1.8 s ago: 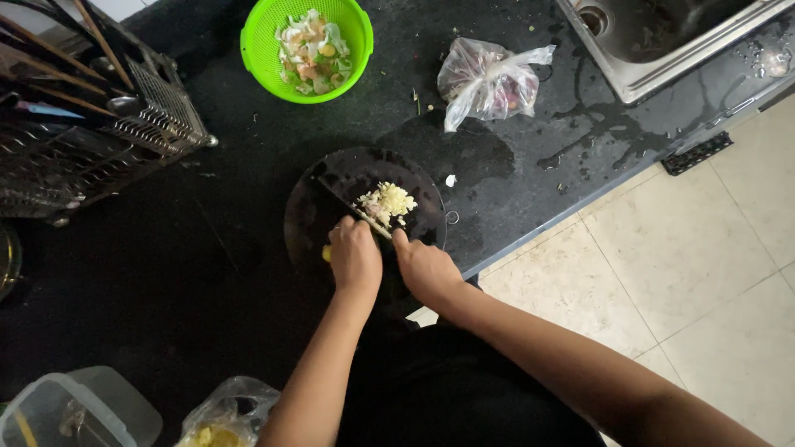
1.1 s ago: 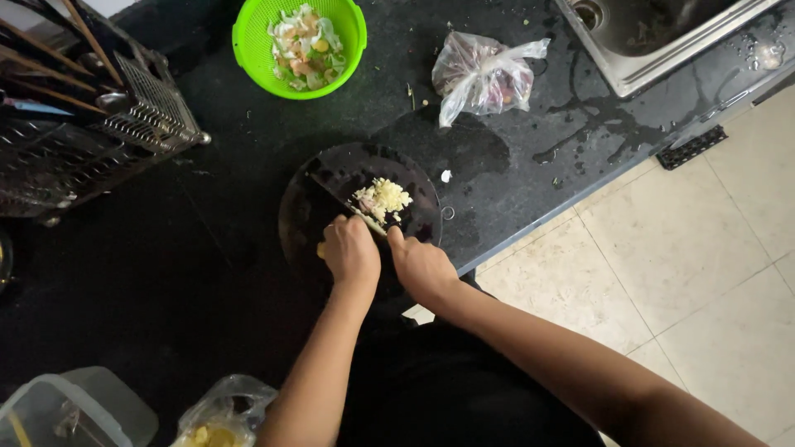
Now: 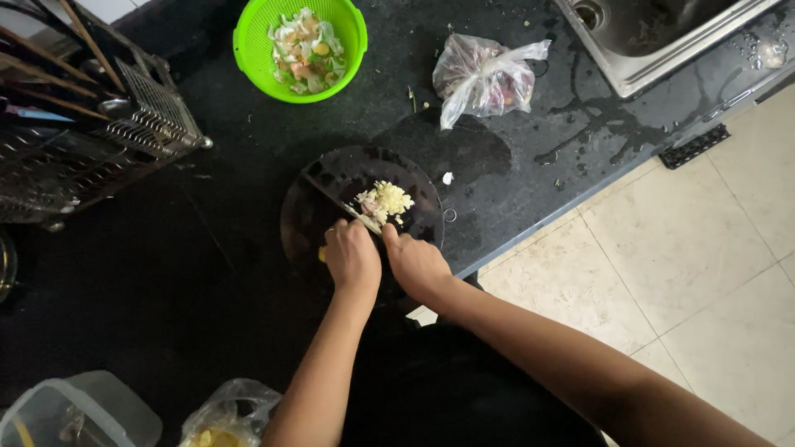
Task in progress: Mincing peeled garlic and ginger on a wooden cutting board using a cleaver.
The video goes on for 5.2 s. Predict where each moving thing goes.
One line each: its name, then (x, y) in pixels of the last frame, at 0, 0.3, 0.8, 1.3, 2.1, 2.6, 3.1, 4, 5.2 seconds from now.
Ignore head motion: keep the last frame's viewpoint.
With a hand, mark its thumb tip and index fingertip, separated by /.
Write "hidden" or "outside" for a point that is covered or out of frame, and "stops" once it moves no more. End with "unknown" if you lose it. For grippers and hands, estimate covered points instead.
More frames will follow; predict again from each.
dark-bladed cleaver: (345, 206) (346, 205) (349, 206) (377, 192) (364, 200) (347, 209) (340, 208) (340, 214) (352, 216)
left hand: (358, 231)/(361, 237) (357, 232)/(362, 237) (357, 233)/(361, 238) (366, 214)/(358, 210) (366, 232)/(360, 227) (363, 234)/(360, 233) (356, 237)/(361, 241) stops
right hand: (401, 250)/(390, 239) (402, 250)/(391, 240) (399, 247)/(392, 238) (405, 239)/(415, 235) (398, 247)/(406, 243) (399, 251)/(397, 241) (398, 248)/(391, 230) stops

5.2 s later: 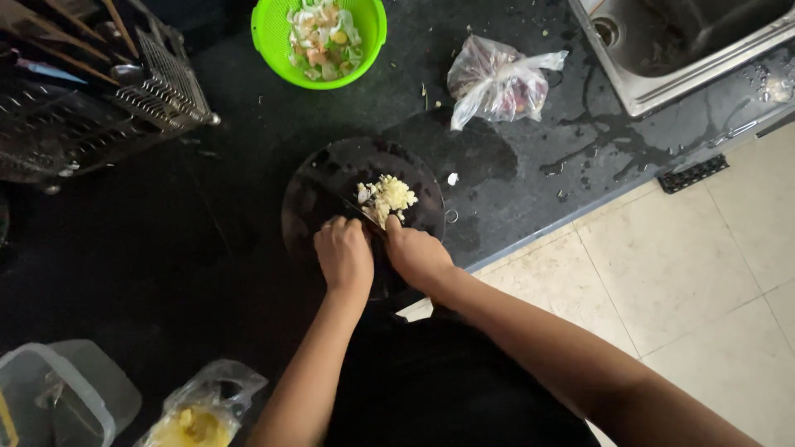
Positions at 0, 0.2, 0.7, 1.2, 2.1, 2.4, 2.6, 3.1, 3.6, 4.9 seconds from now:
dark-bladed cleaver: (354, 206) (364, 189) (367, 200) (359, 201) (352, 199) (353, 200) (353, 199) (354, 199) (354, 200) (347, 208)
left hand: (356, 233)/(360, 234) (352, 233)/(352, 222) (355, 256)/(335, 241) (352, 255)/(351, 245) (359, 238)/(356, 220) (366, 234)/(359, 222) (369, 238)/(358, 229) (367, 241)/(359, 233) (365, 235)/(362, 231) (360, 235)/(366, 237)

